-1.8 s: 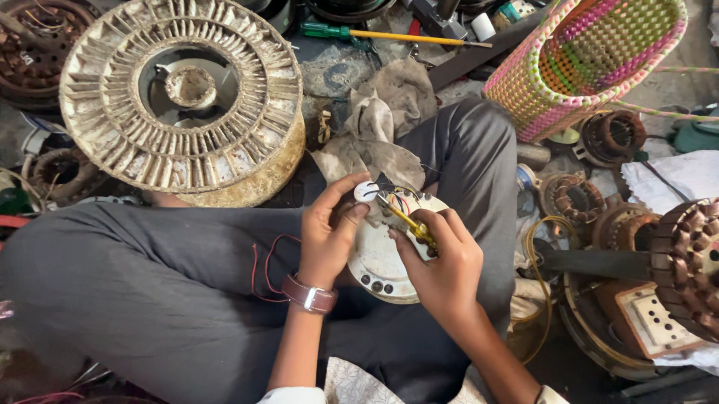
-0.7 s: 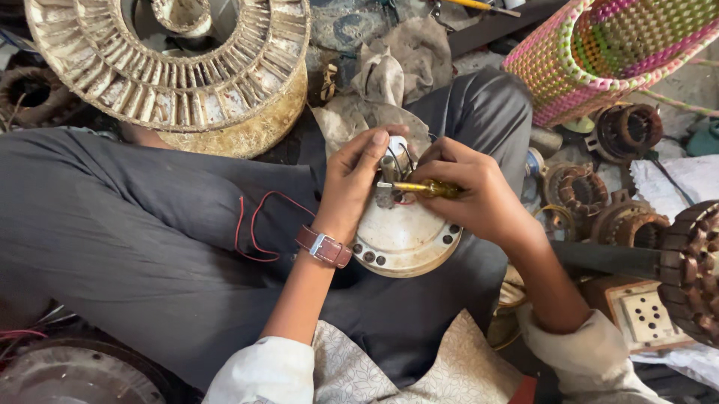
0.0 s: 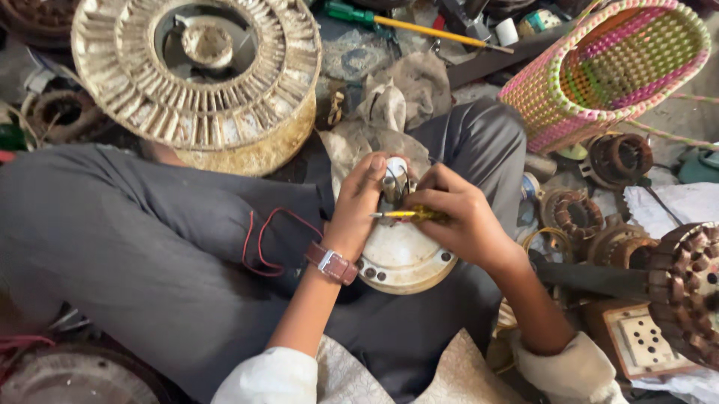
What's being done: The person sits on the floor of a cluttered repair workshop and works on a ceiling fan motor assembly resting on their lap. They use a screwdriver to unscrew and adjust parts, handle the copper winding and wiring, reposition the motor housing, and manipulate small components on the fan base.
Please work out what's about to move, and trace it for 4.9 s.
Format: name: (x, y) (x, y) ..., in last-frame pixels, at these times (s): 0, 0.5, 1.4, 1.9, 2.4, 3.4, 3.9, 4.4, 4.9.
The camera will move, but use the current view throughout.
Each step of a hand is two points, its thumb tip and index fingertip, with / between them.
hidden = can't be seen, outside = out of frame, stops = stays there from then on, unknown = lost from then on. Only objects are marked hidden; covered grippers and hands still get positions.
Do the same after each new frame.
yellow-handled tester screwdriver: (413, 214) (416, 214) (425, 220) (424, 220) (428, 222) (415, 222) (428, 185) (433, 189) (442, 184)
white ceiling fan motor assembly: (404, 245) (399, 249) (402, 257) (397, 254) (392, 258) (373, 237) (398, 225) (428, 224) (438, 223)
left hand: (380, 159)/(404, 162) (374, 158)/(403, 162) (385, 197)/(393, 171) (387, 197)/(393, 167) (375, 195)/(389, 168) (360, 187)/(363, 159) (383, 169)/(385, 138) (421, 214)/(405, 198) (423, 202)/(414, 192)
right hand: (418, 222)/(407, 202) (420, 223)/(408, 206) (417, 226)/(414, 213) (415, 225)/(410, 213) (411, 228)/(410, 215) (392, 225)/(408, 210) (435, 198)/(415, 175) (439, 198)/(423, 181) (441, 198)/(430, 178)

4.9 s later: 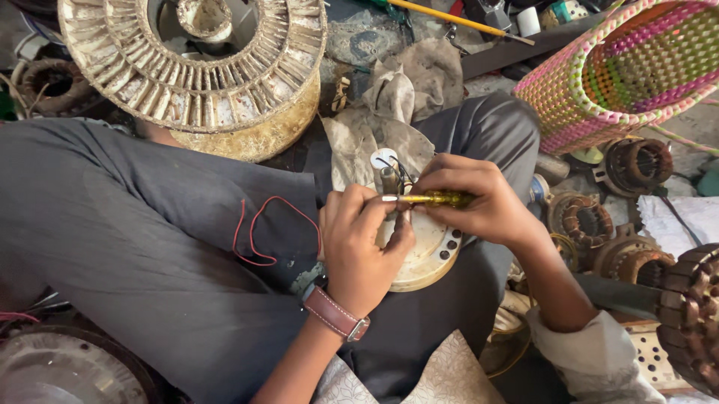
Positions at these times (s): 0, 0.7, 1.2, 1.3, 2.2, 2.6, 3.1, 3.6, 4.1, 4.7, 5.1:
yellow-handled tester screwdriver: (431, 199) (452, 197) (446, 209) (445, 210) (433, 219) (437, 218) (436, 224) (451, 213) (448, 195) (449, 195) (460, 180)
white ceiling fan motor assembly: (422, 242) (440, 241) (443, 242) (441, 243) (421, 248) (425, 249) (431, 253) (430, 256) (431, 236) (435, 229) (443, 214)
left hand: (408, 219)/(398, 207) (426, 187)/(411, 156) (428, 181)/(425, 162) (427, 182)/(424, 162) (412, 187)/(414, 163) (415, 187)/(419, 161) (418, 191)/(420, 165) (421, 215)/(417, 177) (423, 226)/(440, 170) (425, 217)/(444, 173) (422, 201)/(444, 153)
right hand: (429, 213)/(419, 192) (451, 211)/(445, 193) (448, 219)/(448, 202) (447, 219)/(447, 203) (438, 225)/(431, 209) (437, 226)/(429, 209) (441, 231)/(438, 215) (442, 226)/(438, 211) (441, 208)/(436, 192) (453, 203)/(445, 186) (460, 190)/(454, 170)

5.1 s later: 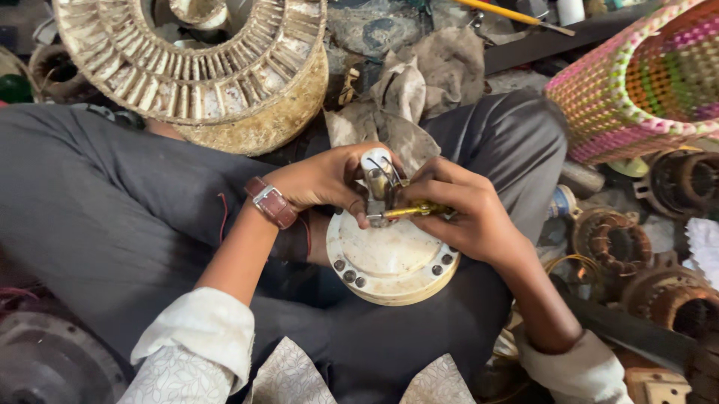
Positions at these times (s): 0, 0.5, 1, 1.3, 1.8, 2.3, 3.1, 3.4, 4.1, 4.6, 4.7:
yellow-handled tester screwdriver: (413, 210) (465, 190) (484, 323) (479, 328) (467, 339) (440, 359) (411, 364) (414, 345) (413, 372) (431, 377) (470, 365)
white ceiling fan motor assembly: (391, 249) (406, 248) (411, 291) (413, 295) (403, 302) (387, 315) (364, 325) (364, 325) (365, 313) stops
left hand: (369, 231)/(404, 172) (380, 241)/(413, 178) (386, 222)/(386, 223) (388, 223)/(388, 224) (378, 231)/(381, 233) (359, 241)/(363, 244) (336, 248)/(342, 251) (335, 249)/(342, 248) (340, 242)/(342, 222) (344, 240)/(321, 208) (345, 238)/(326, 217)
right hand: (414, 221)/(404, 198) (460, 220)/(467, 186) (494, 346)/(519, 325) (479, 342)/(509, 340) (469, 354)/(499, 334) (452, 365)/(481, 334) (439, 386)/(440, 348) (446, 369)/(469, 319) (410, 385)/(439, 348) (426, 388)/(474, 375) (477, 389)/(519, 358)

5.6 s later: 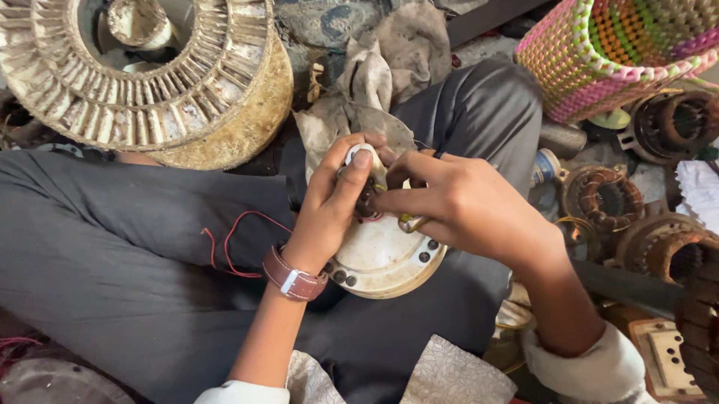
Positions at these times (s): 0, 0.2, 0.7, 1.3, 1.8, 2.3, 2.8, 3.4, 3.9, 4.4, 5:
yellow-handled tester screwdriver: (411, 222) (405, 224) (404, 224) (401, 221) (411, 223) (428, 231) (420, 235) (396, 242) (382, 232) (359, 230) (368, 241)
white ceiling fan motor assembly: (383, 245) (379, 248) (375, 259) (375, 255) (384, 256) (404, 253) (400, 255) (360, 277) (339, 277) (319, 277) (303, 266)
left hand: (363, 157)/(382, 146) (355, 158)/(381, 153) (350, 163)/(378, 162) (358, 159)/(379, 155) (364, 164)/(373, 153) (383, 163)/(391, 160) (380, 160)/(385, 159) (353, 259)/(352, 167) (334, 261)/(331, 170) (297, 258)/(356, 192) (297, 250)/(329, 208)
right hand: (424, 220)/(379, 203) (420, 224)/(379, 206) (398, 234)/(376, 211) (392, 226)/(373, 208) (395, 226)/(381, 208) (428, 230)/(401, 212) (416, 230)/(394, 215) (373, 243)/(369, 229) (345, 240)/(360, 200) (324, 243)/(332, 223) (336, 237)/(344, 200)

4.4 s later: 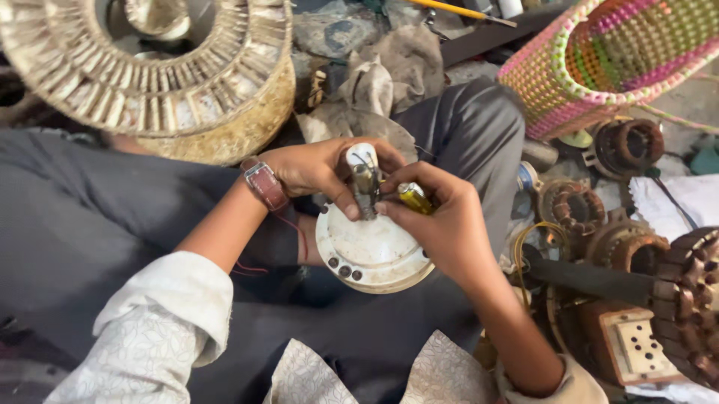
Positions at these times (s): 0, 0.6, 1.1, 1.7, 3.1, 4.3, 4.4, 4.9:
yellow-handled tester screwdriver: (413, 196) (424, 204) (482, 211) (494, 238) (430, 270) (433, 266) (428, 275) (429, 272)
white ceiling fan motor assembly: (373, 239) (361, 228) (368, 202) (370, 203) (361, 246) (361, 268) (359, 269) (356, 272)
left hand: (355, 222)/(406, 166) (355, 214)/(381, 179) (342, 204)/(369, 172) (342, 203)/(372, 172) (352, 237)/(364, 201) (354, 251)/(361, 216) stops
right hand: (380, 208)/(389, 189) (394, 201)/(404, 168) (467, 188)/(460, 192) (508, 234)/(547, 214) (435, 281)/(468, 276) (430, 271)/(447, 252) (435, 264)/(461, 244) (426, 287)/(459, 262)

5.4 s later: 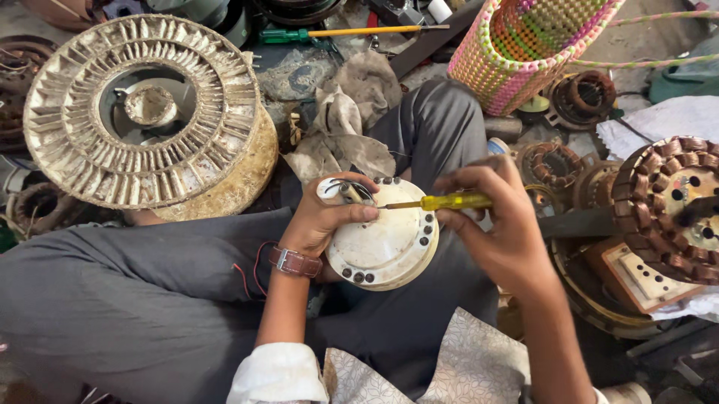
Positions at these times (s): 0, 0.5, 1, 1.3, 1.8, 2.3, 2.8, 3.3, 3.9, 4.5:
yellow-handled tester screwdriver: (438, 202) (428, 213) (411, 213) (372, 217) (355, 214) (379, 229) (461, 180) (496, 167) hidden hidden
white ceiling fan motor assembly: (381, 233) (373, 237) (360, 236) (343, 236) (328, 234) (312, 234) (364, 192) (379, 187) (363, 188) (364, 195)
left hand: (375, 217)/(371, 189) (367, 219)/(365, 191) (355, 222)/(354, 194) (339, 221)/(339, 195) (326, 219)/(328, 192) (305, 218)/(317, 185) (313, 148)/(332, 170) (322, 148)/(341, 158) (308, 140)/(326, 138) (314, 165)/(313, 185)
right hand: (434, 217)/(447, 189) (436, 202)/(454, 182) (421, 226)/(418, 203) (400, 238)/(374, 204) (369, 238)/(382, 224) (365, 203)/(368, 229) (476, 180)/(466, 187) (501, 180)/(499, 166) (496, 212)/(492, 183) (393, 185)/(415, 155)

